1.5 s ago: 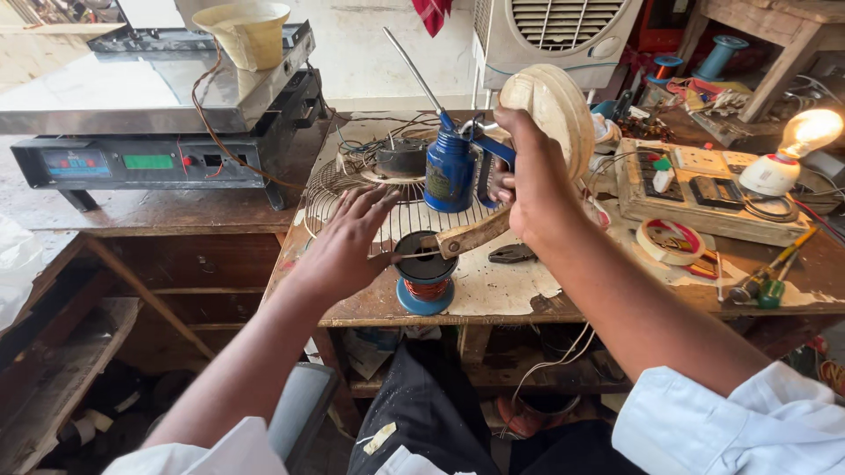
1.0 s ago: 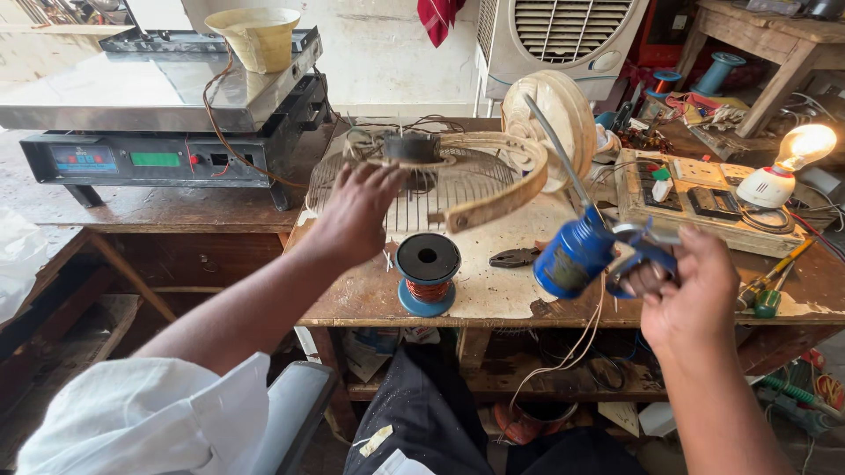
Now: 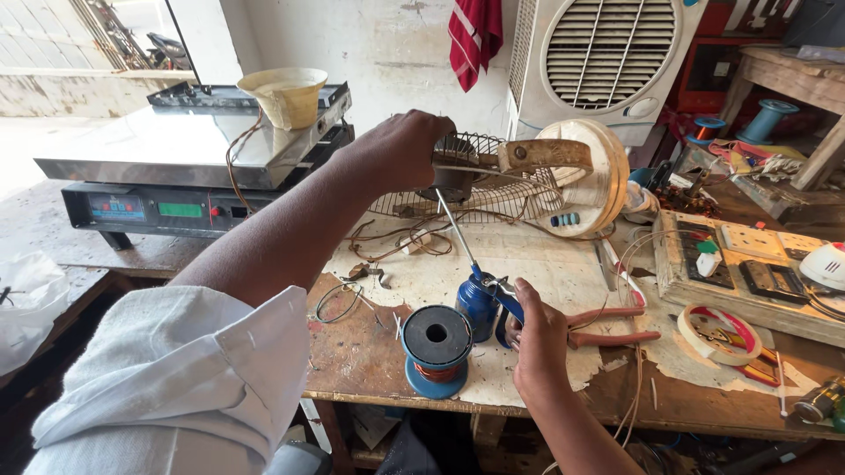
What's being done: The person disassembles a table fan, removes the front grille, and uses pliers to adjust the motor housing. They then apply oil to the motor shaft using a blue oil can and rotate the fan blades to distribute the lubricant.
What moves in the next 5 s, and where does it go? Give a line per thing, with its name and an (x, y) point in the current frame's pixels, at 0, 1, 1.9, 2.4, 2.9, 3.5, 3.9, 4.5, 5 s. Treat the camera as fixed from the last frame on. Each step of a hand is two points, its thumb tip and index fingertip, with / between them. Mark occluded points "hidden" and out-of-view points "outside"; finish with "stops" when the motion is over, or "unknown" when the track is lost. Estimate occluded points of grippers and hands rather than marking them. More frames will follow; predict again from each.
blue oil can: (478, 305) (471, 301) (462, 286) (457, 283) stops
table fan with wire grille and motor: (452, 172) (455, 172) (462, 147) (457, 142) stops
left hand: (420, 169)/(450, 137) (441, 170)/(452, 129) (446, 111)/(453, 98) (447, 101)/(446, 86) (436, 89)/(454, 75) (450, 84)/(450, 89) (450, 88)/(446, 83) stops
right hand: (523, 283)/(513, 307) (495, 294)/(492, 327) (482, 277)/(468, 300) (480, 272)/(475, 302) (476, 269)/(474, 304) (476, 267)/(466, 292) (483, 270)/(480, 303) stops

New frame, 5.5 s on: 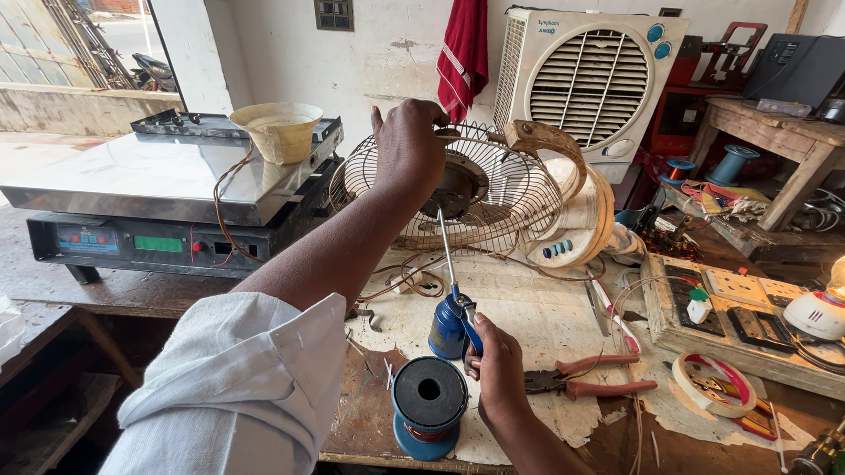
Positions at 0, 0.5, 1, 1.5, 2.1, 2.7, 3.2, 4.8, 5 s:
blue oil can: (452, 327) (451, 326) (451, 326) (452, 323) (506, 389) (719, 425) (840, 446) outside outside
table fan with wire grille and motor: (452, 185) (451, 185) (451, 183) (451, 181) (449, 202) (446, 263) (440, 283) (430, 291) (427, 285)
left hand: (447, 133)/(444, 129) (446, 132)/(444, 130) (445, 131)/(444, 130) (446, 130)/(447, 129) (440, 170)/(439, 158) (404, 310)/(448, 259) (391, 358)/(435, 310) (437, 288)/(409, 236) (428, 302)/(385, 243)
right hand: (481, 318)/(477, 349) (482, 317)/(477, 339) (482, 316)/(476, 342) (487, 315)/(482, 343) (579, 361)/(571, 394) outside/(842, 411) outside unknown

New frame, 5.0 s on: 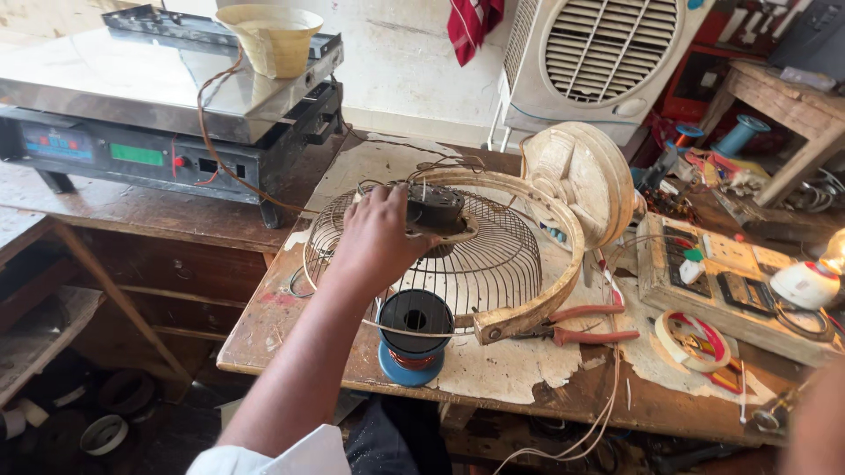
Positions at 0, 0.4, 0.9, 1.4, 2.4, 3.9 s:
blue spool of copper wire: (413, 338) (413, 338) (413, 338) (413, 338) (413, 338) (630, 393)
left hand: (435, 239)/(394, 176) (402, 236)/(370, 189) (397, 235)/(363, 185) (400, 237)/(364, 186) (390, 246)/(346, 209) (373, 339)/(396, 302)

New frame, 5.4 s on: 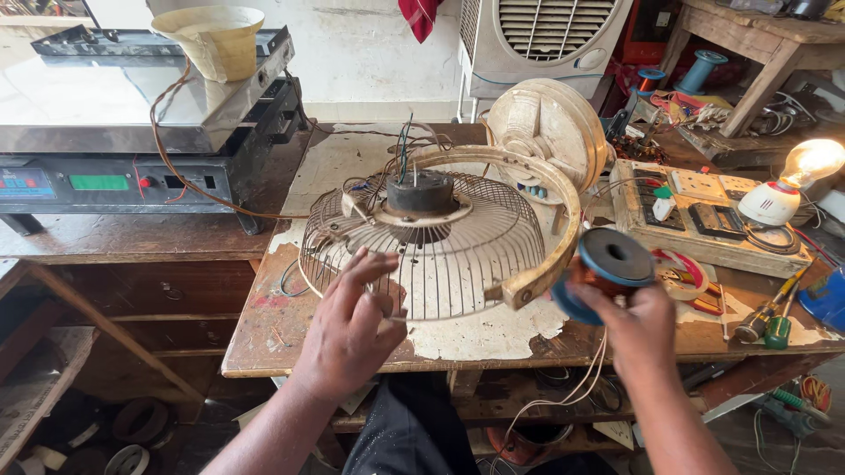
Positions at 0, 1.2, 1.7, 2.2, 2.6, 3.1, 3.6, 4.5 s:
table fan with wire grille and motor: (420, 206) (428, 212) (417, 217) (430, 217) (417, 220) (412, 224) (407, 228) (391, 222)
blue spool of copper wire: (603, 277) (484, 235) (474, 228) stops
left hand: (398, 314)/(386, 303) (402, 335)/(406, 305) (410, 341)/(423, 299) (409, 179)/(396, 164) (362, 189)/(375, 198) (331, 186)/(347, 195) (333, 188)/(336, 200) (302, 178)/(318, 197)
right hand: (584, 287)/(604, 262) (494, 292)/(499, 269) (577, 281)/(597, 250) (490, 259)/(502, 208) (425, 310)/(428, 269) (427, 324)/(428, 286) (426, 323)/(424, 282) (505, 269)/(534, 223)

